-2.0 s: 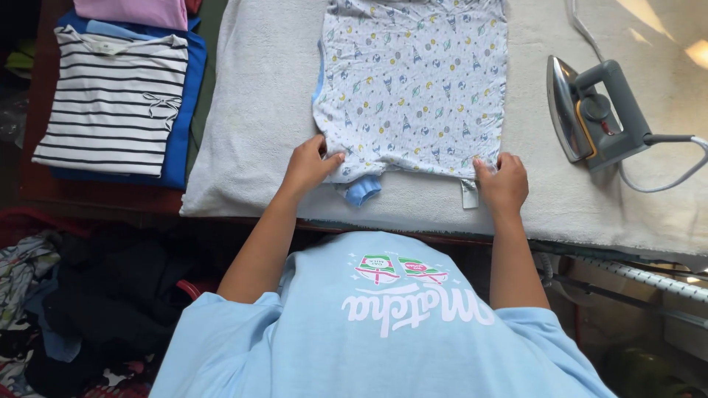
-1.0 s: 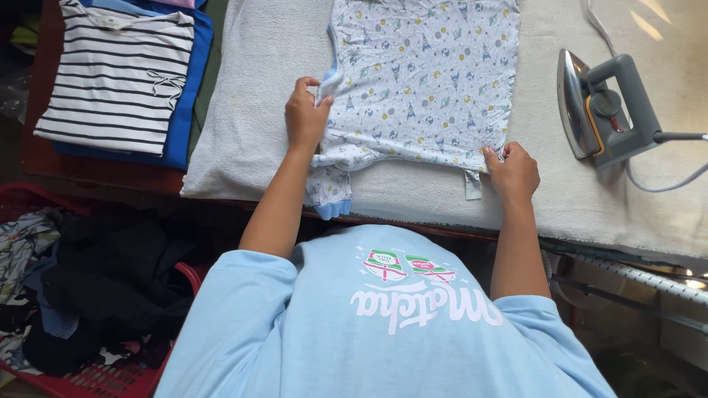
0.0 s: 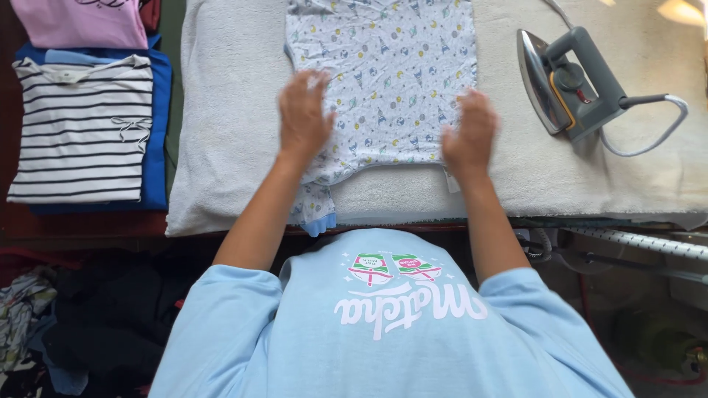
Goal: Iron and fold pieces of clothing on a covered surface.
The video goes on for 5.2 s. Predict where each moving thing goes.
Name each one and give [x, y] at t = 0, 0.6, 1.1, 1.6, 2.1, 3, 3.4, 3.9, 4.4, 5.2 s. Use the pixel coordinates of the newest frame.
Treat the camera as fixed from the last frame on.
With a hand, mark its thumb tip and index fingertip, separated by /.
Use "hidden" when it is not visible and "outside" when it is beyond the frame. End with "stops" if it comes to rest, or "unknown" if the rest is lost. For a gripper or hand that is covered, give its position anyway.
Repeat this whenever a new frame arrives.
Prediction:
white patterned baby shirt with blue cuffs: [387, 80] [387, 80] [387, 80] [387, 80] [387, 80] [387, 80] [387, 80] [387, 80] [351, 66] [370, 62]
grey electric iron: [569, 84] [554, 79] [401, 79] [352, 39] [328, 6] [444, 32] [392, 143] [405, 147] [383, 127] [318, 129]
left hand: [331, 114]/[310, 74] [359, 134]/[338, 82] [303, 95]/[284, 66] [292, 86]/[284, 92] [288, 90]/[281, 98] [282, 100]/[277, 103] [311, 125]/[309, 104] [318, 124]/[303, 96] [280, 122]/[271, 129] [306, 157]/[301, 162]
right hand: [446, 127]/[463, 93] [551, 48]/[582, 45] [387, 72]/[413, 56] [340, 45]/[362, 22] [314, 2]/outside [435, 16]/[467, 5] [379, 150]/[402, 133] [400, 160]/[419, 137] [371, 119]/[394, 106] [308, 121]/[334, 105]

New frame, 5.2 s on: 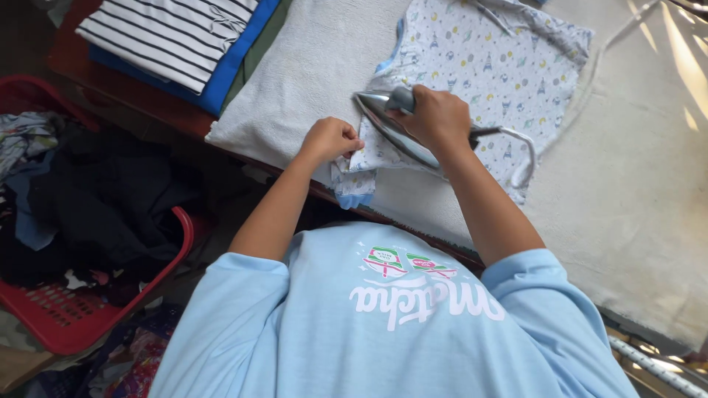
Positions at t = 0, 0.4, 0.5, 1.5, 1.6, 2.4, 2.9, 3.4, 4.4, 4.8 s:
white patterned baby shirt with blue cuffs: [478, 88] [479, 85] [475, 85] [472, 94] [473, 94] [477, 93] [477, 93] [477, 93] [477, 93] [471, 103]
grey electric iron: [404, 127] [411, 107] [400, 98] [469, 90] [450, 80] [432, 79] [565, 97] [534, 149] [662, 152] [654, 154]
left hand: [364, 145]/[356, 147] [358, 155]/[353, 155] [357, 155]/[352, 155] [383, 76]/[370, 79] [382, 79]/[369, 81] [383, 46]/[367, 46] [392, 62]/[404, 39] [399, 63]/[410, 39] [398, 181]/[384, 105] [350, 158]/[368, 104]
right hand: [387, 114]/[417, 110] [394, 100]/[425, 91] [385, 91]/[413, 81] [454, 86]/[477, 70] [437, 79]/[466, 62] [425, 69]/[437, 67] [565, 71]/[592, 81] [527, 127]/[552, 139] [667, 148]/[667, 156] [600, 184]/[639, 182]

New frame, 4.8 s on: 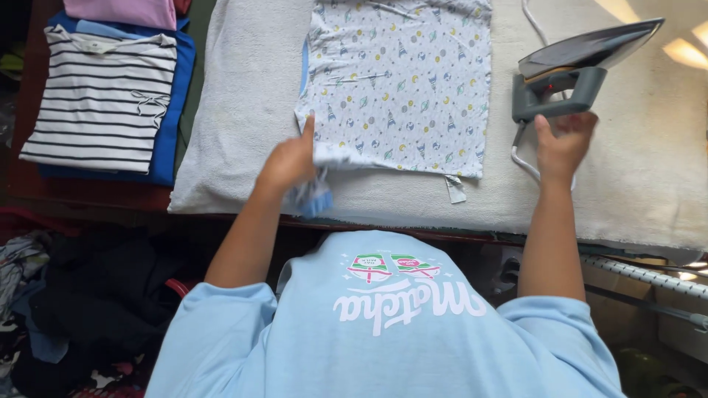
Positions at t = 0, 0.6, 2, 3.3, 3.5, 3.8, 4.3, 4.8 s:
white patterned baby shirt with blue cuffs: [396, 83] [403, 63] [411, 46] [397, 41] stops
grey electric iron: [573, 73] [589, 81] [589, 81] [413, 104] [410, 88] [364, 96] [377, 96] [524, 109]
left hand: [304, 171]/[303, 117] [291, 41]/[299, 15] [369, 98]/[369, 84] [317, 108]/[300, 109] [310, 109]/[300, 112] stops
right hand: [541, 117]/[575, 103] [503, 98]/[505, 93] [464, 113]/[469, 90] [397, 104]/[425, 95] [393, 81]/[414, 74] [347, 85]/[372, 75] [359, 80]/[384, 71] [509, 85]/[544, 86]

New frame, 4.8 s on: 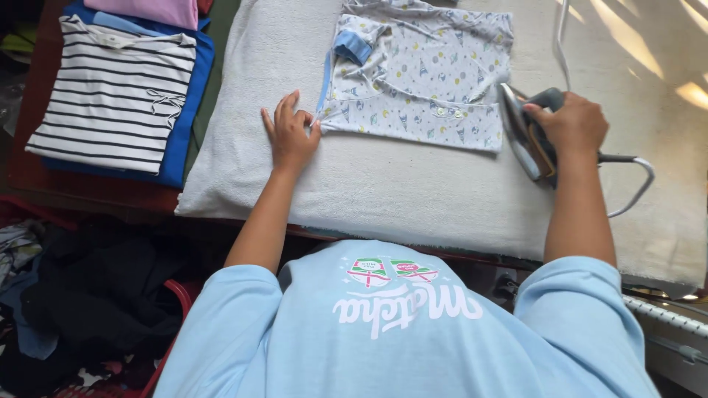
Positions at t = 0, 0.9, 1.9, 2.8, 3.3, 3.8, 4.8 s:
white patterned baby shirt with blue cuffs: [420, 75] [410, 116] [416, 113] [413, 114] [408, 116] [403, 112] [404, 129]
grey electric iron: [533, 133] [585, 121] stops
left hand: [318, 122]/[310, 125] [332, 170]/[336, 156] [350, 181]/[358, 156] [383, 163]/[396, 161] [335, 63]/[317, 41] [346, 38]/[329, 35] [325, 99]/[324, 87]
right hand: [519, 108]/[553, 111] [448, 169]/[450, 155] [472, 159]/[459, 150] [475, 163]/[472, 153] [497, 90]/[498, 78] [463, 70]/[484, 31] [495, 142]/[491, 137]

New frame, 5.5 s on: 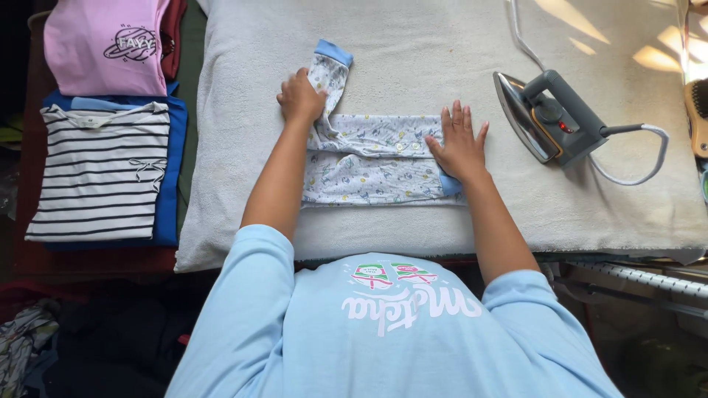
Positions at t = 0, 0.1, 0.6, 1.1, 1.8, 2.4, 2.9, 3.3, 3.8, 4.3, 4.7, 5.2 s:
white patterned baby shirt with blue cuffs: [378, 157] [378, 156] [366, 165] [366, 165] [366, 165] [376, 155] [373, 158] [370, 157] [369, 156] [370, 156] [374, 160] [373, 162]
grey electric iron: [549, 118] [549, 118] [500, 105] [367, 138] [467, 133] [510, 124] stops
left hand: [327, 90]/[302, 67] [321, 88]/[317, 76] [295, 118]/[281, 107] [287, 114]/[278, 120] [285, 112]/[276, 116] [289, 142]/[311, 139] [305, 145]/[318, 126] [311, 155]/[317, 131] [301, 150]/[314, 127] [298, 148]/[304, 132] [309, 116]/[310, 117] [340, 125]/[330, 121]
right hand: [428, 135]/[445, 105] [436, 131]/[461, 93] [493, 89]/[518, 82] [358, 138]/[372, 122] [461, 116]/[490, 111] [366, 234]/[356, 222] [416, 127]/[422, 119] [406, 124]/[424, 96] [400, 167]/[402, 143] [400, 173]/[402, 167] [433, 132]/[444, 136] [431, 112]/[436, 116]

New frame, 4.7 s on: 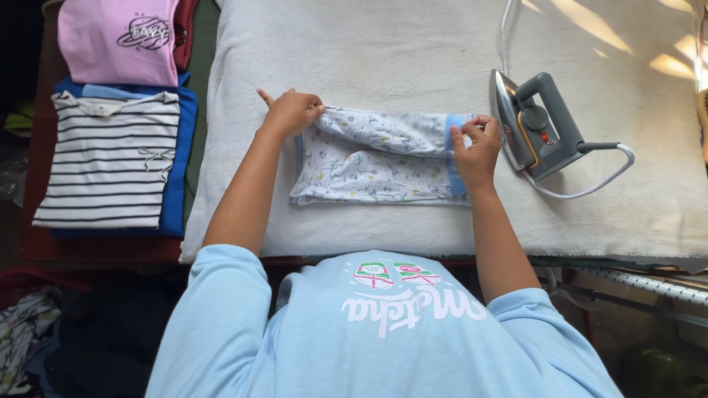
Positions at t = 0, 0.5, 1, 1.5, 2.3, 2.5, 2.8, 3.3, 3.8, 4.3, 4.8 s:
grey electric iron: [534, 125] [534, 125] [534, 125] [534, 125] [534, 125] [534, 125] [515, 108] [354, 132] [359, 140] [394, 143] [416, 149]
left hand: [322, 109]/[322, 110] [353, 120]/[342, 115] [354, 119]/[348, 119] [346, 114]/[339, 108] [385, 150]/[388, 126] [356, 143]/[357, 110] [310, 116]/[308, 109] [306, 128]/[302, 123] [300, 123]/[295, 121] [295, 122]/[292, 120] [362, 129]/[352, 100]
right hand: [447, 131]/[458, 136] [447, 111]/[452, 116] [462, 123]/[462, 129] [459, 137]/[463, 139] [413, 157]/[430, 120] [462, 129]/[508, 88] [529, 75]/[555, 79] [361, 129]/[389, 114] [355, 128]/[379, 112] [394, 132]/[422, 121] [416, 130]/[436, 126]

